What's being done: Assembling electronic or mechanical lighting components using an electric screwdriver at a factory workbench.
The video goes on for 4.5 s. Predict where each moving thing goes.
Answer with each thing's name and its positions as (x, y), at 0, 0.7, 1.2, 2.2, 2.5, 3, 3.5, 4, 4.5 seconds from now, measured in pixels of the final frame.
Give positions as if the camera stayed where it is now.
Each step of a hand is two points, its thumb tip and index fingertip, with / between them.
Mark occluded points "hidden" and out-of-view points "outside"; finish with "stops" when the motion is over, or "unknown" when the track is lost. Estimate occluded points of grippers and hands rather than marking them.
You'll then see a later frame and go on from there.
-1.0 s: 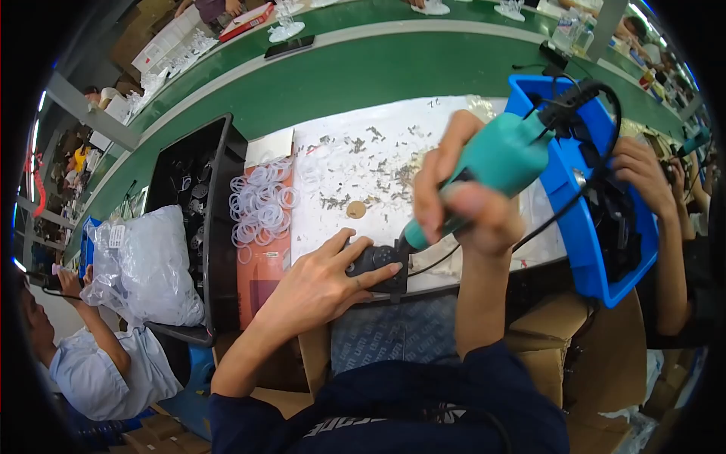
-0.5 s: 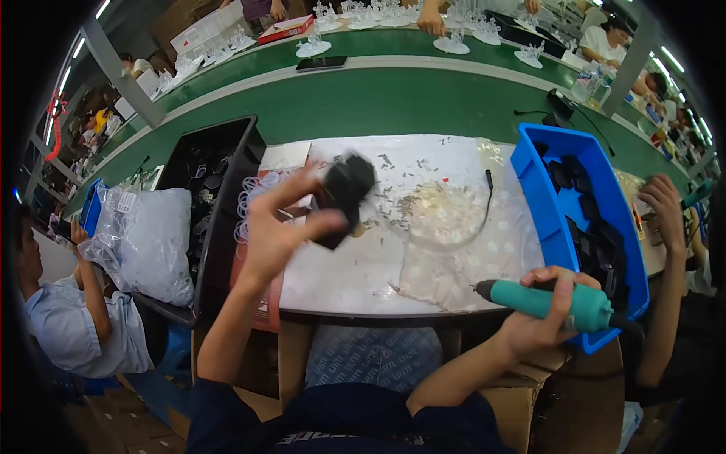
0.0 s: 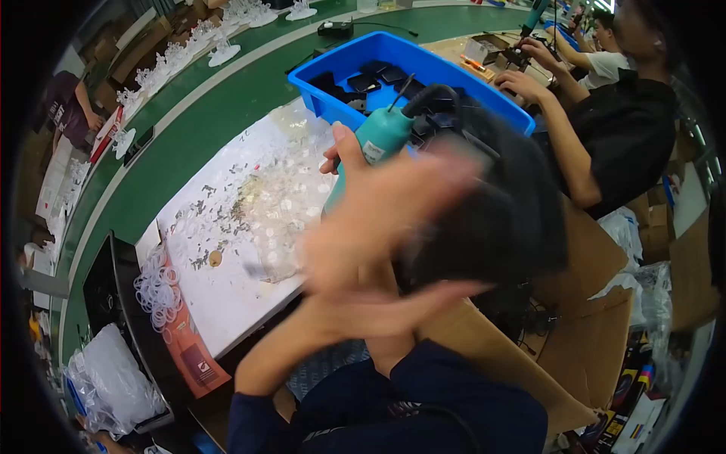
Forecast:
teal electric screwdriver: (372, 145) (351, 165) (355, 168) (348, 179) (357, 175) (348, 181) (327, 194) (293, 219) (295, 270)
black motor box with cable and white pulley: (245, 64) (245, 64) (245, 64) (220, 300) (229, 281) (229, 281) (229, 281) (229, 281) (240, 276)
left hand: (436, 274)/(449, 197) (190, 233)/(183, 221) (236, 110)/(230, 101) (266, 289)/(260, 245) (295, 272)/(289, 245) (173, 234)/(172, 234) (212, 280)/(212, 273) (220, 284)/(216, 278) (229, 290)/(221, 282)
right hand: (352, 129)/(362, 133) (327, 115)/(331, 119) (331, 138)/(345, 133) (332, 131)/(333, 132) (334, 131)/(337, 134) (334, 134)/(347, 132) (304, 152)/(323, 141) (261, 187)/(281, 165) (275, 274)/(267, 241)

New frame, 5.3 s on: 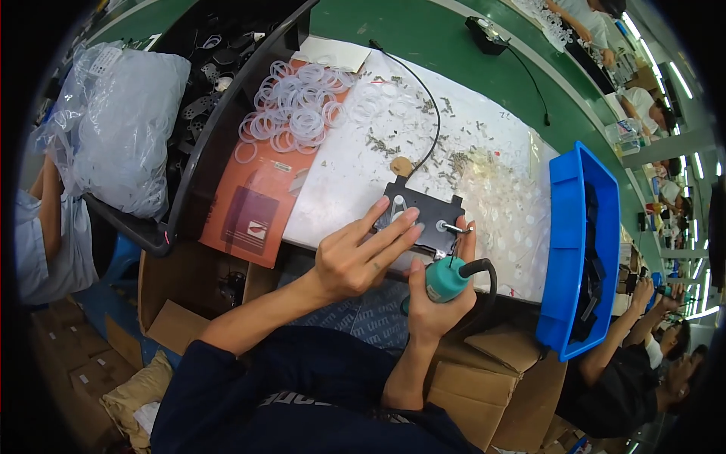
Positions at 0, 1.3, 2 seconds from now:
teal electric screwdriver: (442, 281) (541, 332) (550, 321)
translucent white rubber ring: (398, 208) (412, 213) hidden
left hand: (394, 245)/(413, 224) (255, 15)/outside (396, 234)/(398, 197)
right hand: (418, 263)/(471, 227) (557, 311)/(584, 275) (568, 302)/(588, 268)

